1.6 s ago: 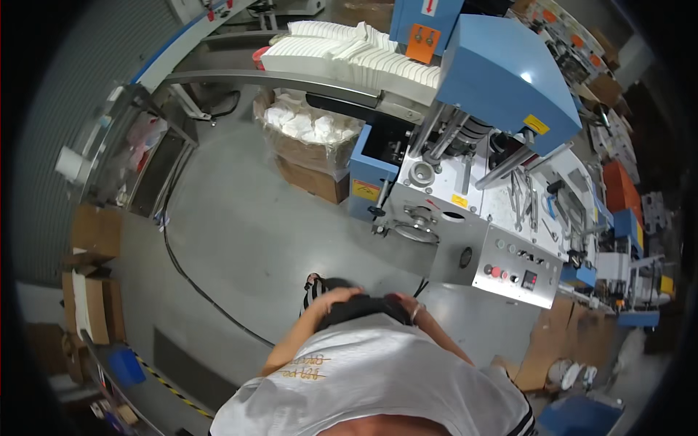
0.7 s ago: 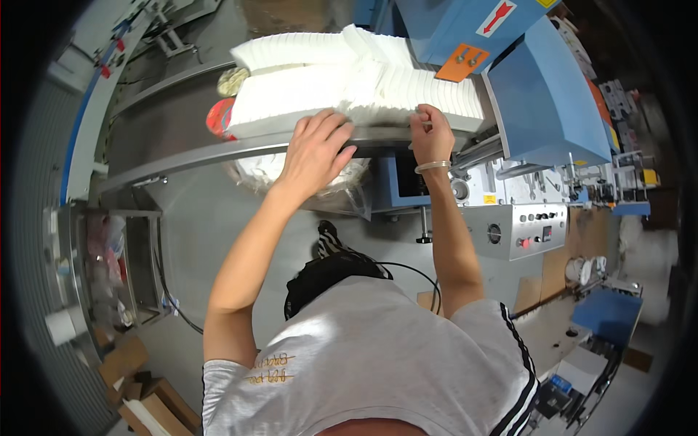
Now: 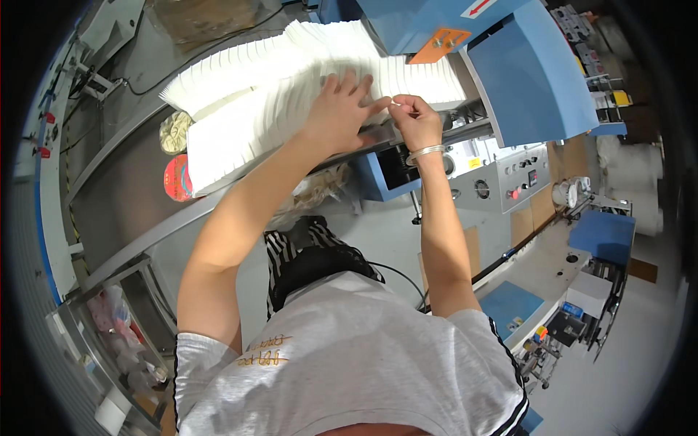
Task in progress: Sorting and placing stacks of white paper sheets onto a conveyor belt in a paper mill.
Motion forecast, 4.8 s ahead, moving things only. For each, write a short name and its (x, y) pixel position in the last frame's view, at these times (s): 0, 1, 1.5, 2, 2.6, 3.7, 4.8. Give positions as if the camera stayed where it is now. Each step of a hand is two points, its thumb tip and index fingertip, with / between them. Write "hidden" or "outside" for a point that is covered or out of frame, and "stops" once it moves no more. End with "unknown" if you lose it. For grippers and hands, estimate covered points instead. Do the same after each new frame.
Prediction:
can with bright red lid: (179, 178) (179, 178) (179, 178) (190, 177) (126, 151) stops
clear jar with pale yellow contents: (176, 132) (176, 132) (176, 132) (176, 132) (179, 134) (165, 120) (165, 120)
left hand: (363, 135)/(388, 100) (364, 132)/(371, 103) (237, 186)/(231, 170) (201, 200)/(187, 160) (188, 159)/(171, 130) (220, 194)/(211, 161) (228, 179)/(197, 148)
right hand: (391, 107)/(394, 102) (391, 113)/(385, 105) (346, 129)/(345, 116) (213, 193)/(202, 178) (218, 189)/(206, 178) (227, 191)/(218, 175) (290, 163)/(295, 136)

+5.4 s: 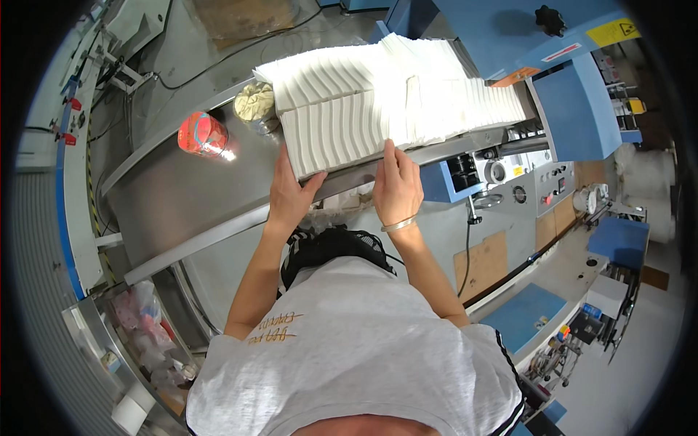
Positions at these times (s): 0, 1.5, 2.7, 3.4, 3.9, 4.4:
large stack of white napkins: (334, 134) (272, 151) (148, 152) (217, 177) (231, 167) (110, 321)
left hand: (322, 174)/(286, 140) (249, 159)/(245, 149) (147, 171)/(146, 153) (204, 190)/(214, 172) (229, 190)/(213, 158) (145, 322)/(124, 317)
right hand: (384, 165)/(390, 143) (304, 152)/(307, 159) (149, 144)/(198, 109) (232, 165)/(267, 144) (235, 174)/(249, 153) (131, 318)/(123, 304)

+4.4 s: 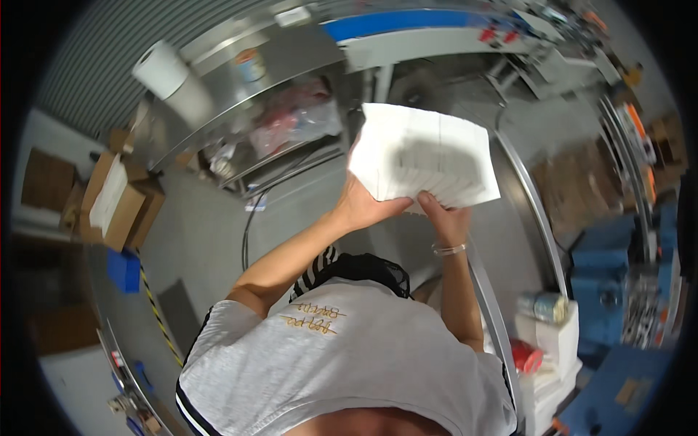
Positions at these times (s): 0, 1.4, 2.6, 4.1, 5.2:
large stack of white napkins: (423, 158) (295, 58) (282, 62) (283, 65) (277, 55)
left hand: (404, 207)/(397, 161) (302, 83)/(292, 94) (333, 44)/(332, 50) (356, 28)/(347, 20) (313, 46)/(306, 37)
right hand: (421, 195)/(431, 179) (287, 47)/(286, 40) (305, 26)/(308, 37) (311, 32)/(305, 38) (343, 44)/(346, 46)

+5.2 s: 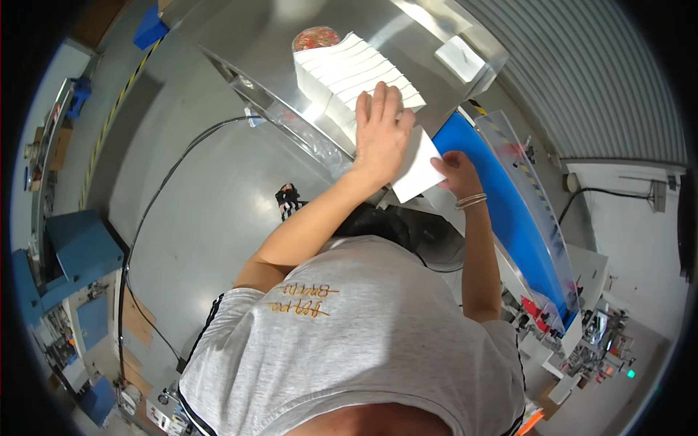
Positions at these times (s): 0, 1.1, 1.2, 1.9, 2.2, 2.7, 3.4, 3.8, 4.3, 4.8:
small bundle of white napkins: (418, 166) (508, 188) (509, 188) (512, 163) (486, 172) (564, 285) (564, 285) (564, 285) (564, 285) hidden
small bundle of white napkins: hidden hidden hidden hidden hidden hidden (478, 172) (522, 220) stops
left hand: (396, 128)/(407, 110) (379, 119)/(397, 98) (380, 119)/(397, 98) unknown
right hand: (436, 158)/(439, 157) (504, 186)/(510, 169) (503, 184)/(508, 167) (486, 152)/(498, 150) (485, 165)/(485, 167) (495, 178)/(514, 172) (489, 172)/(487, 174) (455, 146)/(471, 125) (406, 111)/(417, 89) (411, 110)/(422, 88)

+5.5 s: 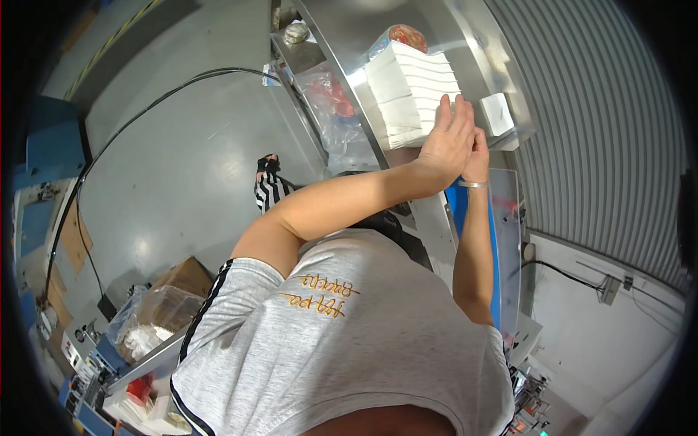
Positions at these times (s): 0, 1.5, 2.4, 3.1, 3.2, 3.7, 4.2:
large stack of white napkins: (412, 93) (418, 88) (415, 82) (424, 77) (424, 75) (417, 85) (412, 84)
small bundle of white napkins: hidden (453, 140) (471, 115) stops
small bundle of white napkins: hidden hidden hidden (481, 131) (475, 139) (478, 232) (501, 284)
left hand: (453, 149)/(465, 120) (464, 157)/(465, 129) (433, 124)/(454, 107) (438, 128)/(445, 115) (439, 118)/(440, 106) (415, 94)/(434, 95) (411, 37)/(424, 38)
right hand: (456, 135)/(461, 130) (445, 142)/(459, 130) (454, 130)/(468, 110) (438, 135)/(447, 120) (449, 139)/(451, 129) (484, 229)/(490, 236) (439, 110)/(455, 90)

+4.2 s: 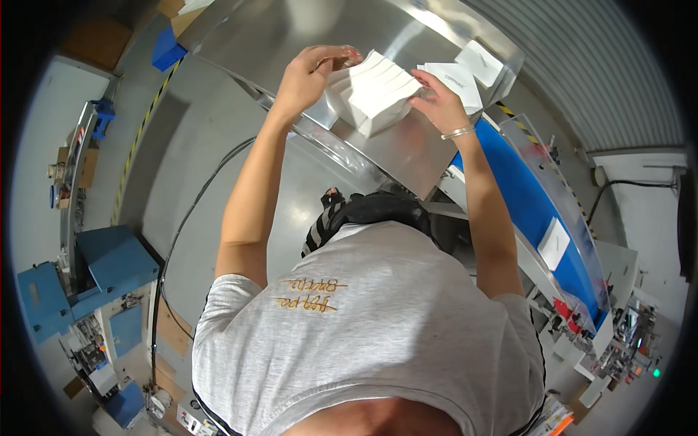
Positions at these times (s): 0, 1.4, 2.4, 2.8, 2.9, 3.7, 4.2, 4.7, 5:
large stack of white napkins: (373, 92) (367, 79) (366, 84) (362, 84) (359, 83) (368, 87) stops
small bundle of white napkins: hidden (420, 113) (453, 80) (453, 80) (453, 80) (453, 80) (453, 80) (456, 90) (453, 86)
small bundle of white napkins: hidden hidden (394, 103) (389, 102) (389, 103) (472, 154) (510, 174) hidden hidden
left hand: (332, 61)/(344, 52) (387, 108)/(390, 95) (376, 106)/(390, 95) (383, 80)/(383, 75) (380, 80)/(380, 74) (361, 86)/(375, 70) (360, 90)/(376, 76) (354, 94)/(374, 79) (353, 96)/(373, 80)
right hand: (411, 100)/(415, 72) (434, 106)/(432, 92) (402, 109)/(402, 87) (406, 95)/(406, 88) (407, 96)/(407, 89) (490, 152)/(494, 157) (526, 164)/(525, 167) (492, 79)/(483, 68) (475, 71)/(474, 65)

